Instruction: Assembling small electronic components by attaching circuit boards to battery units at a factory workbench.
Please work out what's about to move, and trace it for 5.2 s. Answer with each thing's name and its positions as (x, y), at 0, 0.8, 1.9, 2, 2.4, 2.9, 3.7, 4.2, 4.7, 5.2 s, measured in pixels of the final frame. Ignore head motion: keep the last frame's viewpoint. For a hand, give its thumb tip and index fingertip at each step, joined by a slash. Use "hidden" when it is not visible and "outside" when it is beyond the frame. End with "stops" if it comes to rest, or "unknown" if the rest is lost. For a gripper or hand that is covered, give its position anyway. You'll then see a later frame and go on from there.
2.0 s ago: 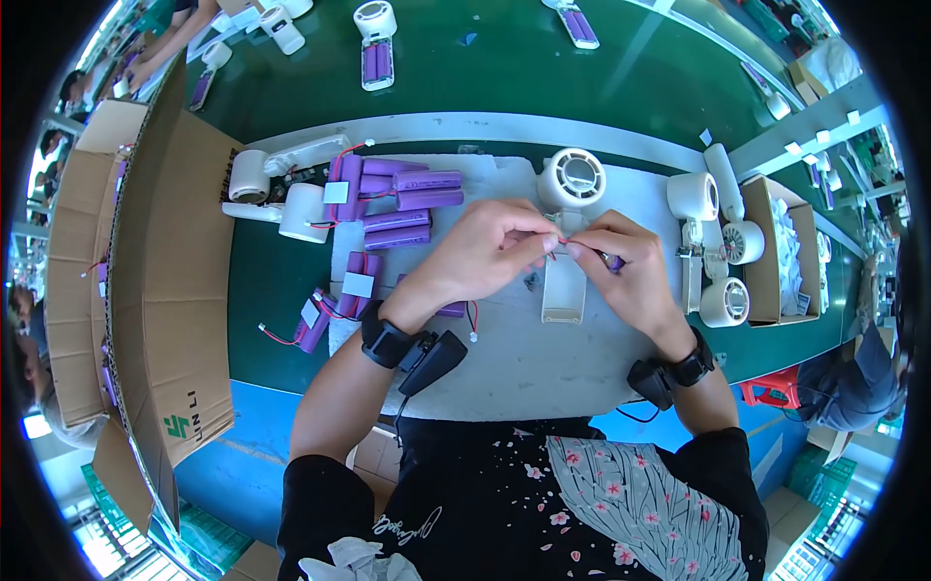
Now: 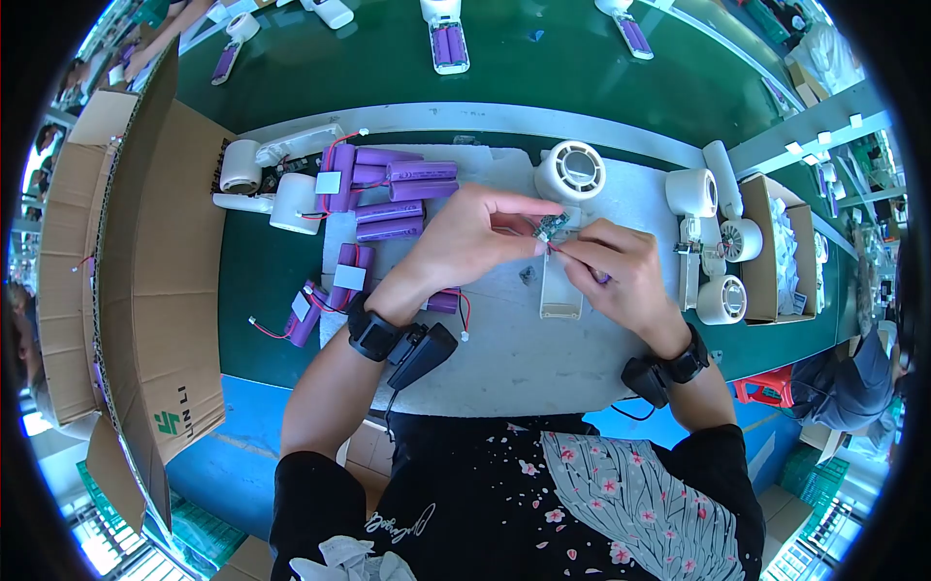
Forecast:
white handheld fan housing: (566, 215) (566, 215) (565, 214) (565, 213) (563, 215) (559, 215) (559, 216) (577, 217) (586, 201) (591, 195)
purple battery pack: (601, 273) (602, 247) (610, 249) (611, 251) (607, 256) (604, 256) (607, 243) (610, 264) (617, 249) (623, 242)
small green circuit board: (551, 228) (571, 225) (564, 225) (566, 228) (562, 230) (558, 228) (563, 232) (577, 229) (589, 211) (590, 202)
left hand: (535, 252)/(556, 213) (541, 238)/(556, 214) (551, 257)/(562, 210) (551, 259)/(563, 213) (552, 254)/(565, 215) (550, 249)/(562, 212) (559, 226)/(572, 216) (562, 249)/(590, 226) (581, 232)/(599, 213) (584, 228)/(601, 208)
right hand: (568, 259)/(569, 250) (563, 239)/(571, 203) (573, 234)/(577, 211) (575, 238)/(579, 216) (572, 240)/(577, 222) (572, 240)/(577, 223) (578, 234)/(590, 221) (619, 271)/(624, 244) (651, 252)/(646, 239) (656, 245)/(654, 236)

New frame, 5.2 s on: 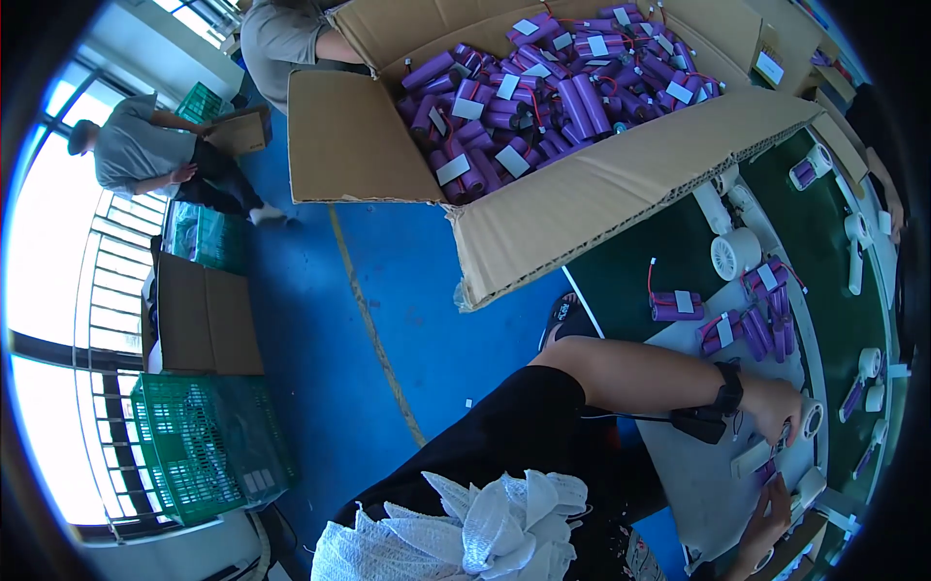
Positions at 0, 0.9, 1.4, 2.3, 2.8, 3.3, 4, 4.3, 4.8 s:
white handheld fan housing: (788, 433) (752, 426) (747, 413) (753, 418) (751, 420) (748, 420) (747, 426) (789, 400) (860, 359)
purple battery pack: (767, 472) (766, 478) (748, 478) (729, 473) (722, 455) (721, 449) (712, 452) (763, 426) (852, 380)
small green circuit board: (783, 436) (768, 438) (766, 431) (769, 432) (769, 433) (768, 434) (766, 435) (804, 409) hidden
left hand: (767, 444)/(781, 445) (758, 440)/(772, 443) (757, 431)/(773, 433) (762, 435)/(777, 438) (767, 434)/(779, 436) (750, 446)/(771, 437) (745, 445)/(771, 434) (774, 427)/(798, 408) (767, 420)/(778, 416)

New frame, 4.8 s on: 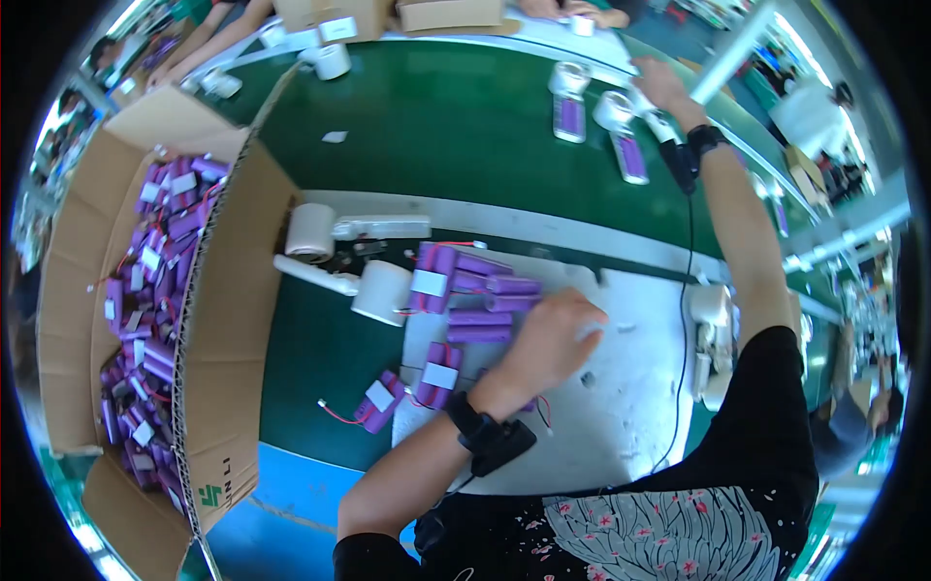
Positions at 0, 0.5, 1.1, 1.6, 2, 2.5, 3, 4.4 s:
white handheld fan housing: hidden hidden (685, 283) (626, 340) stops
purple battery pack: (516, 395) (516, 395) (516, 395) (530, 391) (696, 450) (670, 361) (636, 349) (625, 381)
small green circuit board: hidden hidden (660, 262) (610, 368) (600, 361) (590, 353) (580, 347) (562, 368)
left hand: (592, 331)/(600, 316) (605, 344)/(607, 331) (597, 331)/(613, 319) (551, 376)/(547, 371) (702, 421)/(691, 405) (641, 363)/(644, 338) (590, 369)/(591, 345) (571, 363)/(583, 350)
right hand: (636, 82)/(630, 60) (643, 75)/(639, 58) (676, 287)/(686, 268) (729, 485)/(751, 448) (815, 544)/(845, 458) (629, 374)/(638, 339) (603, 353)/(623, 339) (606, 373)/(610, 356)

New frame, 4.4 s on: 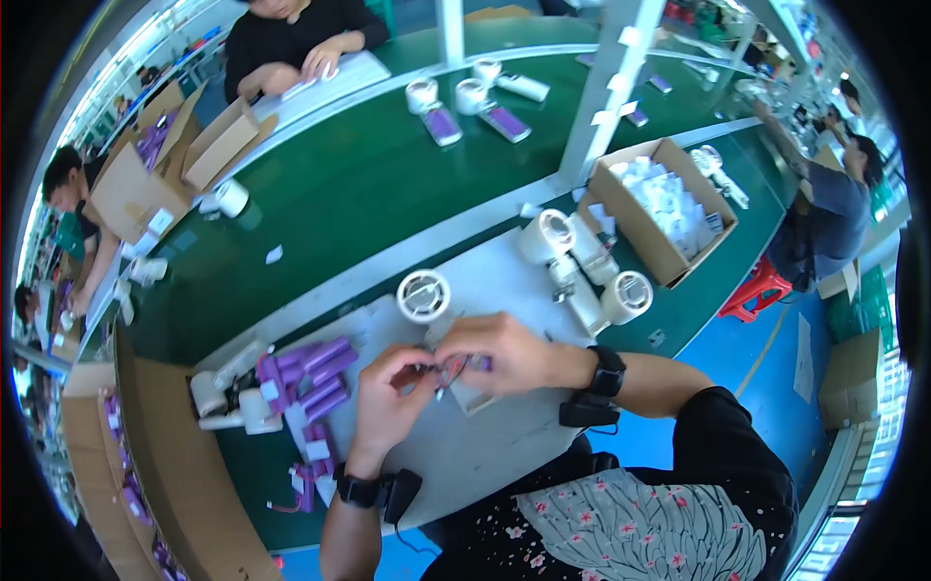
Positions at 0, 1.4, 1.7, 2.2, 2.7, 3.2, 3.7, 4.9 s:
purple battery pack: (479, 363) (473, 350) (471, 351) (472, 354) (473, 356) (468, 349) (468, 340) (490, 337)
small green circuit board: (438, 378) (416, 349) (418, 351) (420, 348) (424, 350) (435, 342) (447, 336) (455, 339)
left hand: (436, 371)/(437, 356) (424, 362)/(422, 339) (427, 367)/(422, 339) (429, 365)/(419, 331) (432, 369)/(426, 328) (431, 360)/(426, 327) (428, 356)/(428, 334) (446, 357)/(446, 321)
right hand: (463, 364)/(448, 351) (447, 364)/(442, 360) (447, 362)/(443, 358) (447, 362)/(446, 359) (449, 367)/(447, 358) (447, 356)/(437, 328) (444, 353)/(437, 323) (469, 344)/(453, 328)

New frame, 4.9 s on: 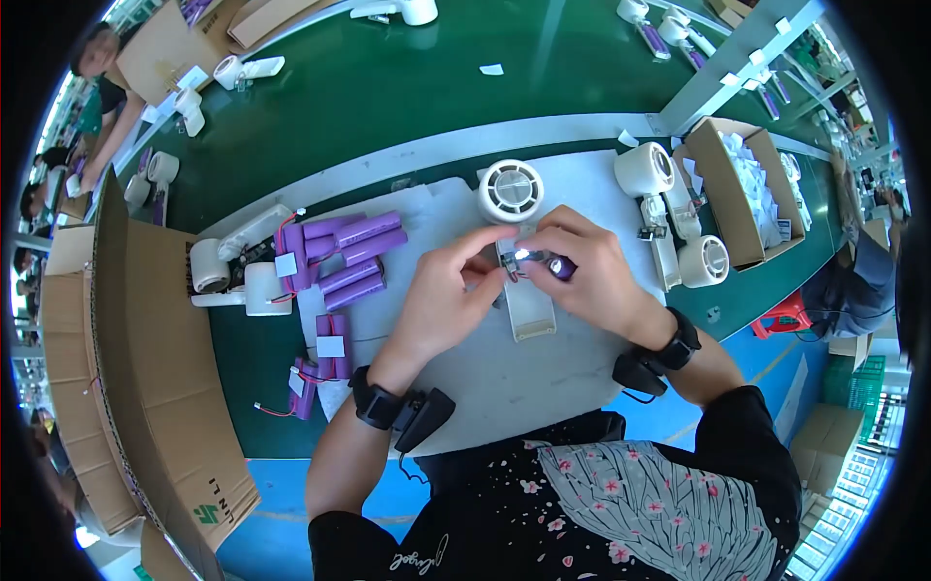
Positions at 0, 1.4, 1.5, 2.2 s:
right hand: (531, 267)/(520, 244) (531, 269)/(532, 233) (531, 272)/(531, 236) (576, 276)/(577, 265)

